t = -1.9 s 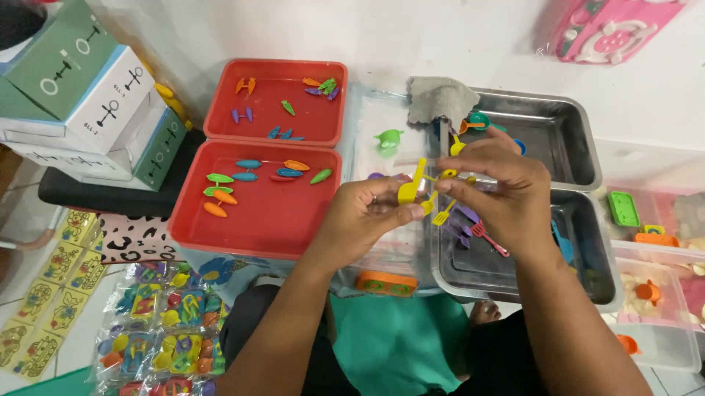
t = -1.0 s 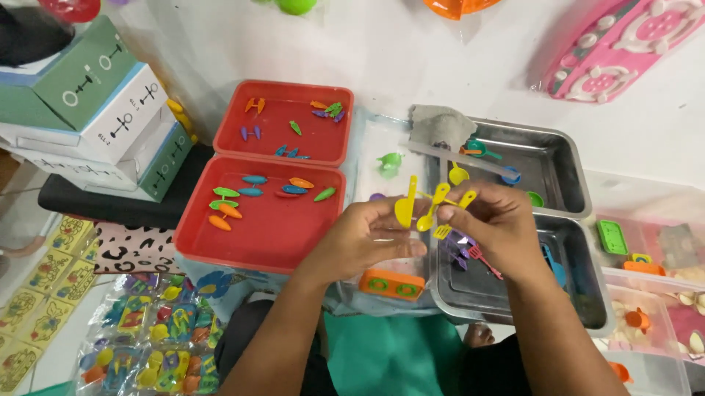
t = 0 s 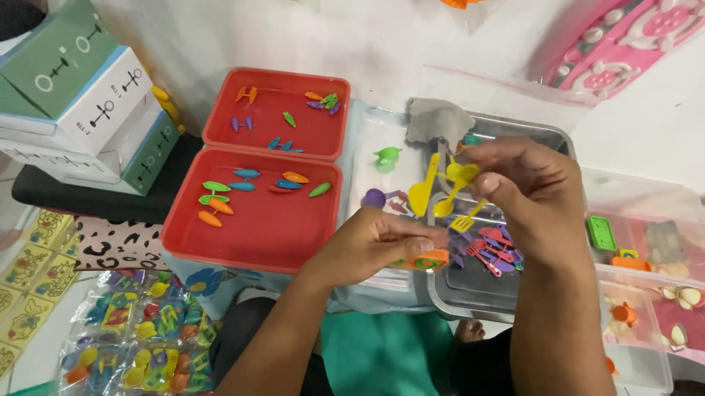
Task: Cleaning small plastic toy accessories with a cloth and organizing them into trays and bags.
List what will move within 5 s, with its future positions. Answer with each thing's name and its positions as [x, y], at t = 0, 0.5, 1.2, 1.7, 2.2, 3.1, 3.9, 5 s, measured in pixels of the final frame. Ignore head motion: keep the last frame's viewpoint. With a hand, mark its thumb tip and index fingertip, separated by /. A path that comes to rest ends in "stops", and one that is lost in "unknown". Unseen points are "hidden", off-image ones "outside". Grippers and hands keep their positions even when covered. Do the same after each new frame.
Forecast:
yellow toy utensil set: [446, 194] [451, 199] [448, 208] [430, 186] [437, 199] [432, 207] [434, 214] [427, 208]
orange toy stove: [419, 260] [427, 265] [427, 254] [412, 238] [416, 240] [417, 243] [419, 241] [417, 230]
clear plastic bag: [468, 167] [481, 161] [486, 170] [419, 193] [428, 204] [436, 207] [446, 210] [439, 199]
left hand: [427, 247]/[442, 234] [428, 272]/[449, 247] [416, 278]/[426, 256] [420, 256]/[424, 239] [412, 263]/[425, 236] [408, 267]/[422, 237] [405, 263]/[417, 236] [410, 254]/[421, 218]
right hand: [483, 180]/[478, 155] [465, 180]/[463, 168] [442, 194]/[450, 175] [457, 203]/[464, 194] [483, 190]/[485, 180] [469, 199]/[473, 182] [447, 214]/[449, 200] [459, 217]/[459, 199]

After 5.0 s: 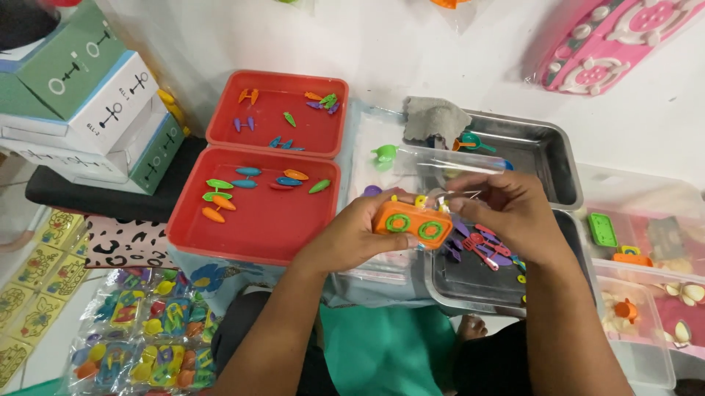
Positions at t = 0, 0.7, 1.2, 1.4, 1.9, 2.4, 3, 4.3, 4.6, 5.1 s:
yellow toy utensil set: [422, 202] [398, 240] [370, 241] [369, 240] [360, 238] [360, 239] hidden [387, 241] [394, 238] [403, 233]
orange toy stove: [413, 224] [402, 258] [373, 262] [372, 262] [367, 260] [364, 261] [380, 259] [379, 261] [390, 255] [405, 250]
clear plastic bag: [434, 194] [396, 200] [374, 198] [372, 202] [368, 205] [369, 209] [396, 225] [396, 212] [410, 199] [454, 183]
blue toy vegetable pair: hidden hidden hidden [413, 211] [408, 204] [456, 166] [444, 186] [405, 182] [407, 179] [429, 207]
left hand: [406, 247]/[416, 212] [401, 193]/[393, 150] [376, 176]/[386, 153] [379, 174]/[391, 155] [374, 177]/[385, 163] [371, 174]/[380, 160] [413, 218]/[421, 201] [407, 199]/[412, 184] [415, 226]/[407, 156] [410, 234]/[423, 224]
right hand: [454, 211]/[454, 194] [424, 223]/[408, 235] [402, 246]/[393, 213] [436, 203]/[432, 180] [420, 206]/[413, 189] [462, 168]/[454, 151] [451, 195]/[464, 172] [415, 238]/[430, 151] [418, 209]/[424, 203] [457, 182]/[452, 170]

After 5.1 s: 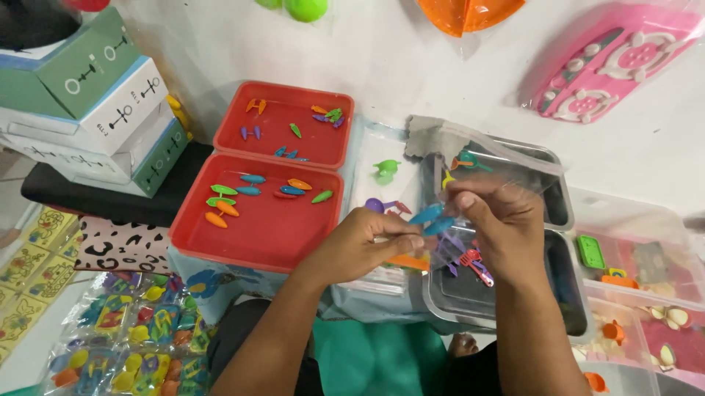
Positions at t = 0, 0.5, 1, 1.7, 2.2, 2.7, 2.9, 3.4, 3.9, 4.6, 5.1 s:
yellow toy utensil set: [408, 244] [415, 240] [419, 240] hidden hidden hidden [417, 207] [409, 206] [378, 261] [371, 255] [377, 252]
orange toy stove: [408, 261] [413, 248] [419, 259] [415, 244] [425, 240] [424, 231] [423, 231] [409, 219] [373, 278] [371, 276] [376, 271]
clear plastic bag: [457, 198] [479, 171] [477, 162] [462, 155] [453, 166] [445, 174] [441, 172] [426, 143] [385, 220] [380, 212] [391, 218]
blue toy vegetable pair: [433, 220] [441, 201] [430, 209] [423, 221] [428, 209] [420, 216] [410, 227] [392, 223] [361, 282] [358, 278] [362, 274]
red toy vegetable pair: [401, 208] [401, 208] [401, 208] [401, 208] [401, 208] [401, 208] [401, 208] [401, 208] [401, 208] [447, 189] [493, 171]
left hand: [413, 245]/[426, 236] [420, 261]/[433, 228] [420, 268]/[434, 240] [423, 255]/[424, 208] [412, 252]/[418, 226] [417, 255]/[417, 229] [418, 250]/[419, 227] [418, 237]/[401, 187] [379, 181]/[394, 168] [387, 180]/[395, 162] [406, 198]/[411, 176]
right hand: [460, 198]/[456, 186] [450, 210]/[451, 190] [461, 184]/[457, 181] [440, 228]/[442, 217] [447, 208]/[451, 199] [438, 210]/[450, 208] [434, 214]/[439, 205] [429, 214]/[424, 203] [394, 281]/[383, 258] [415, 204]/[417, 203] [508, 177]/[517, 162]

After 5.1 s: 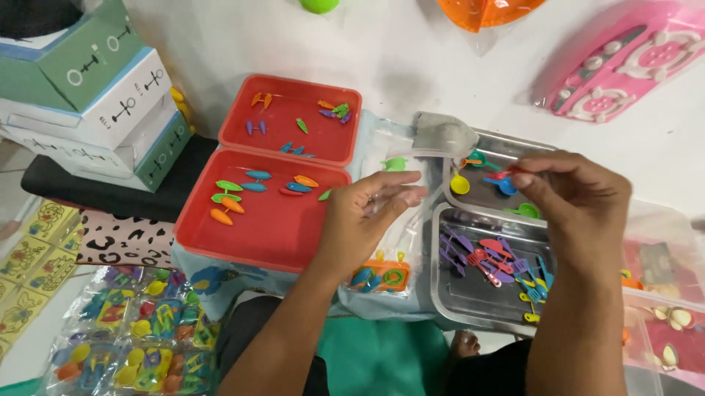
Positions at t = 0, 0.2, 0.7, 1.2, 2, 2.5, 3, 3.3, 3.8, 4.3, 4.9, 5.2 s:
yellow toy utensil set: [382, 256] [406, 257] [416, 262] [413, 262] [430, 247] [439, 239] [434, 230] [431, 225] [426, 216] [432, 221] [423, 205] [423, 206]
orange toy stove: [381, 276] [392, 276] [403, 278] [401, 278] [405, 269] [431, 257] [429, 253] [424, 251] [417, 233] [420, 240] [416, 226] [416, 226]
clear plastic bag: [397, 222] [414, 224] [432, 224] [429, 226] [417, 213] [515, 167] [509, 159] [479, 161] [474, 147] [457, 167] [467, 146] [449, 160]
blue toy vegetable pair: [367, 279] [378, 282] [387, 283] [383, 284] [388, 270] [413, 255] [411, 250] [408, 250] [402, 235] [406, 240] [399, 226] [403, 227]
red toy vegetable pair: [502, 175] [524, 195] [478, 194] [475, 205] [429, 223] [501, 196] [451, 232] [447, 235] [439, 224] [443, 239] [436, 223] [435, 226]
left hand: [412, 202]/[418, 179] [425, 216]/[433, 193] [436, 228]/[445, 205] [435, 226]/[442, 201] [426, 213]/[434, 179] [430, 280]/[432, 243] [431, 275]/[430, 240] [427, 272]/[425, 237] [417, 257]/[423, 208] [421, 264]/[431, 213] [421, 252]/[420, 202] [423, 254]/[423, 202]
right hand: [516, 181]/[526, 166] [535, 207]/[554, 194] [483, 200]/[497, 189] [479, 211]/[485, 198] [409, 253]/[413, 248] [479, 225]/[484, 179] [459, 233]/[455, 207] [455, 233]/[448, 226] [449, 213]/[458, 210] [458, 207]/[457, 206] [455, 201]/[457, 188] [439, 221]/[448, 203]

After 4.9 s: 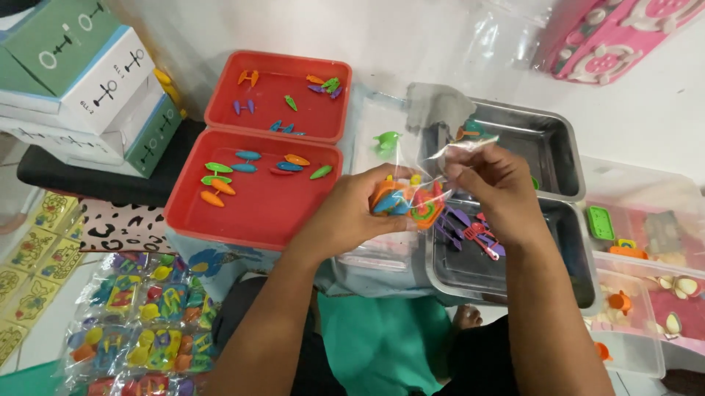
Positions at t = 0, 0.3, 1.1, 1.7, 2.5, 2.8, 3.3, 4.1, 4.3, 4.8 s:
yellow toy utensil set: [415, 180] [415, 182] [413, 169] [417, 169] [375, 232] [361, 211] [351, 214] [353, 213] [349, 210] [389, 215]
orange toy stove: [409, 202] [409, 203] [407, 192] [410, 193] [374, 253] [362, 233] [352, 240] [354, 237] [350, 234] [378, 231]
clear plastic bag: [460, 116] [441, 132] [432, 143] [427, 144] [378, 180] [369, 176] [357, 180] [359, 175] [354, 186] [380, 198]
blue toy vegetable pair: [391, 204] [394, 204] [393, 194] [397, 194] [363, 259] [350, 237] [341, 242] [344, 238] [340, 236] [362, 239]
red toy vegetable pair: [425, 198] [424, 200] [427, 192] [428, 198] [384, 254] [372, 233] [364, 239] [368, 235] [363, 233] [386, 232]
green toy pot: [388, 141] [388, 141] [388, 141] [388, 141] [388, 141] [388, 141] [384, 141] [378, 140] [447, 97] [430, 142]
left hand: [412, 229]/[412, 177] [415, 231]/[414, 177] [414, 218]/[408, 167] [422, 218]/[412, 171] [369, 147]/[378, 121] [368, 151]/[375, 128] [360, 147]/[373, 138] [352, 153]/[364, 136] [358, 152]/[368, 140] [404, 186]/[401, 177]
right hand: [449, 175]/[452, 162] [432, 196]/[441, 177] [446, 169]/[443, 163] [429, 195]/[436, 171] [398, 262]/[382, 223] [425, 201]/[415, 169] [396, 137]/[399, 134] [390, 139]/[388, 134] [464, 102]/[473, 88] [444, 164]/[463, 143]

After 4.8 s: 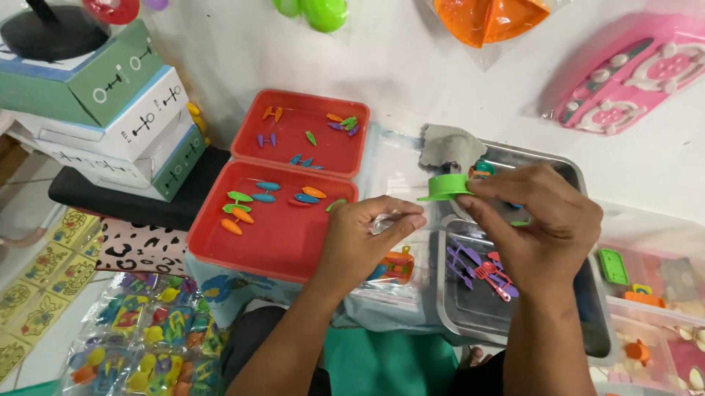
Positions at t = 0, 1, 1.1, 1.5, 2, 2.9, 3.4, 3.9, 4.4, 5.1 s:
yellow toy utensil set: [404, 250] hidden hidden hidden hidden hidden [444, 234] [388, 177] hidden hidden
orange toy stove: [393, 265] [400, 268] [401, 264] [402, 269] [399, 268] [393, 262] [427, 246] [381, 209] [406, 228] [430, 251]
clear plastic bag: [397, 233] [412, 238] [411, 237] [415, 239] [413, 233] [396, 216] [491, 149] [349, 124] [444, 153] [510, 222]
blue toy vegetable pair: [378, 272] hidden hidden hidden hidden hidden [393, 231] [370, 215] hidden hidden
green toy pot: [447, 187] [437, 209] [437, 210] [442, 214] [422, 217] [372, 255] [410, 216] [347, 180] [382, 215] [440, 243]
purple toy pan: hidden hidden hidden hidden hidden hidden hidden hidden [448, 183] [592, 202]
left hand: [419, 223]/[417, 214] [429, 243]/[427, 224] [430, 240]/[429, 214] [432, 242]/[430, 217] [429, 231]/[429, 198] [414, 203]/[417, 181] [429, 246]/[426, 224] [375, 184]/[371, 183] [406, 235]/[403, 221] [430, 264]/[434, 242]
right hand: [458, 204]/[476, 187] [451, 224]/[455, 204] [450, 227]/[456, 204] [454, 232]/[459, 208] [439, 228]/[438, 193] [395, 258]/[397, 237] [464, 203]/[463, 167] [423, 214]/[413, 202] [479, 194]/[478, 186] [663, 223]/outside

